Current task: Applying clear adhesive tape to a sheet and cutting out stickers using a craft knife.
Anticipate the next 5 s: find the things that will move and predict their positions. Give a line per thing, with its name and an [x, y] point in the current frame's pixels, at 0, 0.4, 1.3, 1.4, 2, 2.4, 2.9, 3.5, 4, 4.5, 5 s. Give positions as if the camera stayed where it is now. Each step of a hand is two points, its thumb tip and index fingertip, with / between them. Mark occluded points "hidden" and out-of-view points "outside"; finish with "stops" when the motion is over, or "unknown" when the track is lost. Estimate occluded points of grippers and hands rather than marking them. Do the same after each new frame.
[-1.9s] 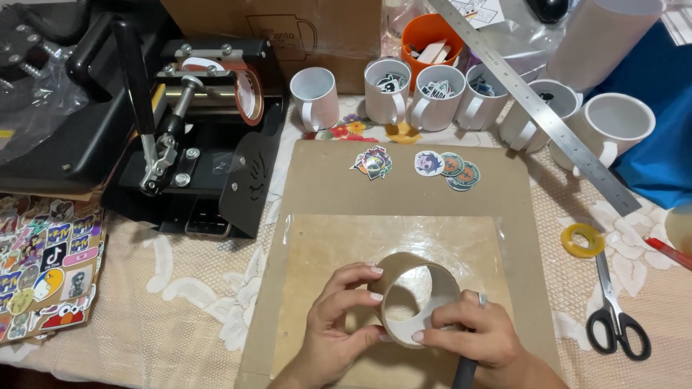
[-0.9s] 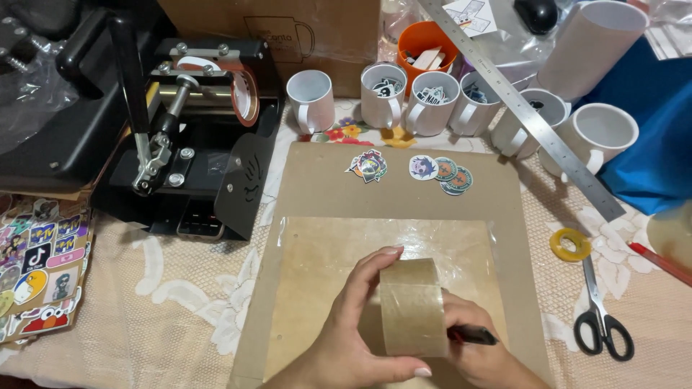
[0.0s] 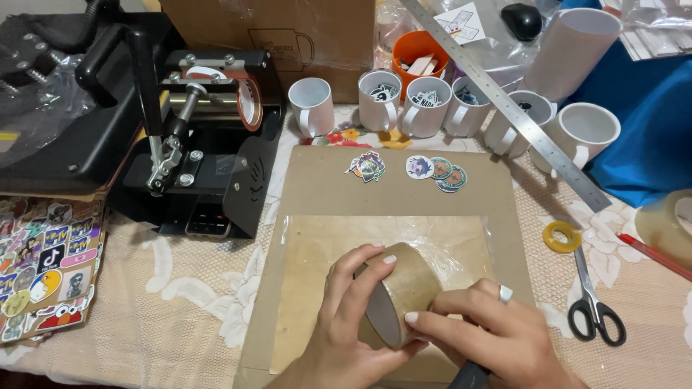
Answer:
tan roll of clear packing tape: [403, 294] [398, 292] [394, 291] [393, 291] [391, 294] [388, 295] [397, 271] [417, 257] [413, 257] [410, 257] [404, 255]
black craft knife: [470, 377] [462, 378] [456, 373] [454, 371] [449, 372] [443, 370] [446, 331] [426, 333] [426, 324] [428, 326] [428, 305]
left hand: [426, 336]/[392, 262] [421, 330]/[387, 261] [409, 324]/[386, 264] [411, 324]/[384, 262] [406, 325]/[385, 264] [406, 323]/[383, 266] [407, 327]/[372, 228] [363, 259]/[369, 251] [367, 265]/[367, 256] [366, 266]/[364, 266] [366, 278]/[368, 273]
right hand: [437, 323]/[413, 318] [438, 383]/[407, 324] [437, 384]/[405, 325] [437, 368]/[405, 325] [437, 363]/[404, 326] [430, 329]/[400, 319] [415, 318]/[402, 306] [437, 288]/[410, 283] [427, 287]/[414, 281] [420, 293]/[412, 279] [409, 292]/[415, 284]

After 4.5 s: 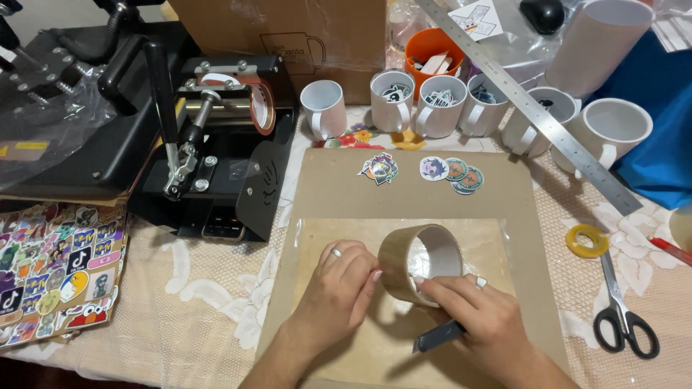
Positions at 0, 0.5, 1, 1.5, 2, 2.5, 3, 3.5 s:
tan roll of clear packing tape: [421, 265] [414, 262] [417, 265] [414, 266] [404, 269] [411, 281] [440, 276] [565, 324]
black craft knife: [439, 336] [440, 314] [436, 324] [427, 326] [430, 314] [438, 321] [470, 297] [623, 334]
left hand: [375, 273]/[374, 273] [375, 286]/[377, 281] [386, 276]/[361, 261] [384, 262]/[382, 263] [366, 255]/[369, 263] [375, 271]/[372, 264] [312, 254]/[310, 251] [268, 293]/[267, 287]
right hand: [431, 301]/[423, 287] [420, 300]/[426, 292] [410, 305]/[418, 293] [412, 307]/[415, 293] [403, 311]/[417, 292] [445, 304]/[427, 278] [468, 300]/[468, 268] [588, 340]/[592, 316]

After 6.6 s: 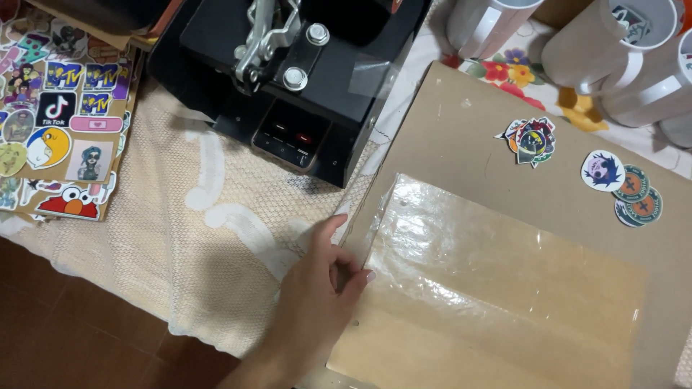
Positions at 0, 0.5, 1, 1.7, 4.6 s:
left hand: [368, 274]/[345, 217] [360, 277]/[333, 219] [359, 274]/[326, 219] [365, 272]/[330, 216] outside/[463, 299]

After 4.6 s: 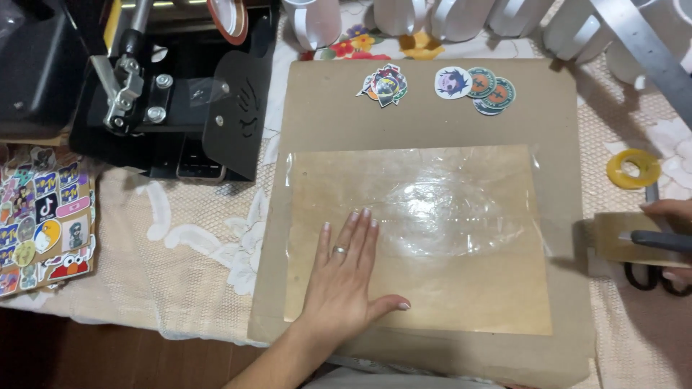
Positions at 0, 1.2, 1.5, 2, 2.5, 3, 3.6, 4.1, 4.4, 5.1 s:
tan roll of clear packing tape: [640, 238] [637, 240] [640, 242] [655, 238] [666, 236] [660, 238] outside outside [645, 241] [545, 219]
black craft knife: [661, 240] [657, 250] [661, 252] outside [576, 272] [566, 245] outside outside outside [658, 207]
left hand: [410, 304]/[374, 223] [522, 321]/[548, 249] [525, 322]/[557, 253] [614, 242]/[610, 239] [620, 242]/[635, 239] [618, 244]/[631, 241] [641, 227]/[660, 226] [641, 274]/[626, 267] [569, 225]/[591, 187] [461, 238]/[470, 198]
right hand: [665, 272]/[645, 210] [672, 272]/[643, 212] [677, 275]/[648, 211] outside [577, 332]/[590, 289] [565, 311]/[577, 258] outside outside outside [585, 260]/[542, 187]

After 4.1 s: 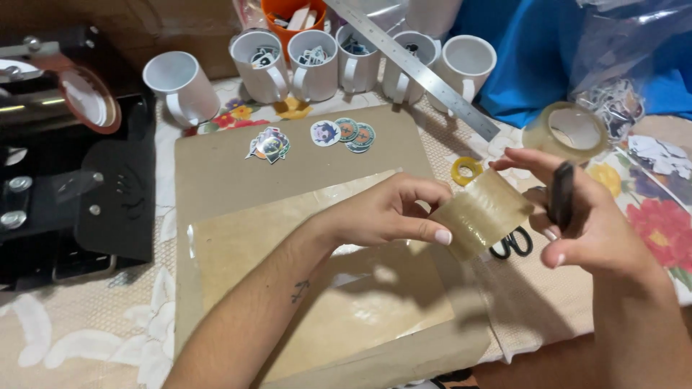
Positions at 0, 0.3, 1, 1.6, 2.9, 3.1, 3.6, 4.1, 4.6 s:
tan roll of clear packing tape: [483, 213] [466, 217] [393, 219] [522, 126] [486, 151] [481, 154] [448, 162] [458, 150] [446, 156]
black craft knife: [562, 194] [550, 179] [458, 191] [609, 121] [541, 134] [535, 136] [493, 151] [506, 146] [493, 149]
left hand: [451, 239]/[447, 238] [400, 217]/[413, 187] [333, 250]/[334, 216] [352, 317]/[351, 260] [394, 299]/[388, 269] [389, 278]/[370, 239] [345, 280]/[346, 246] [406, 260]/[407, 224] [408, 269]/[413, 221]
right hand: [551, 257]/[512, 152] [513, 240]/[485, 167] [427, 241]/[397, 196] [559, 162]/[544, 112] [518, 163]/[504, 149] [512, 164]/[497, 146] [483, 166]/[464, 165] [493, 156]/[475, 154] [479, 161]/[464, 159]

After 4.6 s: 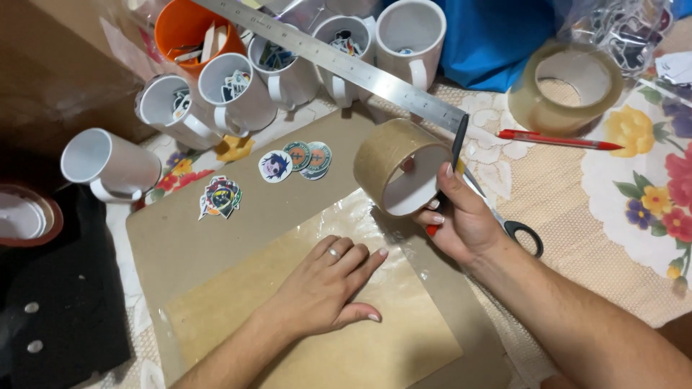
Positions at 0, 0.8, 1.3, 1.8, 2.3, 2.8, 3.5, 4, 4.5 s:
tan roll of clear packing tape: [402, 168] [398, 182] [409, 172] [398, 179] [347, 305] [319, 286] [308, 291] [325, 291] [317, 314]
black craft knife: [457, 146] [437, 160] [439, 145] [427, 157] [390, 259] [379, 233] [364, 259] [371, 257] [355, 273]
left hand: [381, 320]/[383, 252] outside/[214, 366] outside/[184, 384] outside [252, 367]/[293, 329] [252, 367]/[243, 328] [248, 330]/[251, 320] [249, 335]/[256, 334] [258, 338]/[254, 330]
right hand: [442, 166]/[427, 164] [425, 174]/[422, 181] [432, 170]/[424, 168] [416, 185]/[411, 180] [351, 343]/[328, 246] [352, 286]/[354, 276] [329, 307]/[324, 258] [340, 313]/[330, 247] [330, 343]/[323, 270]

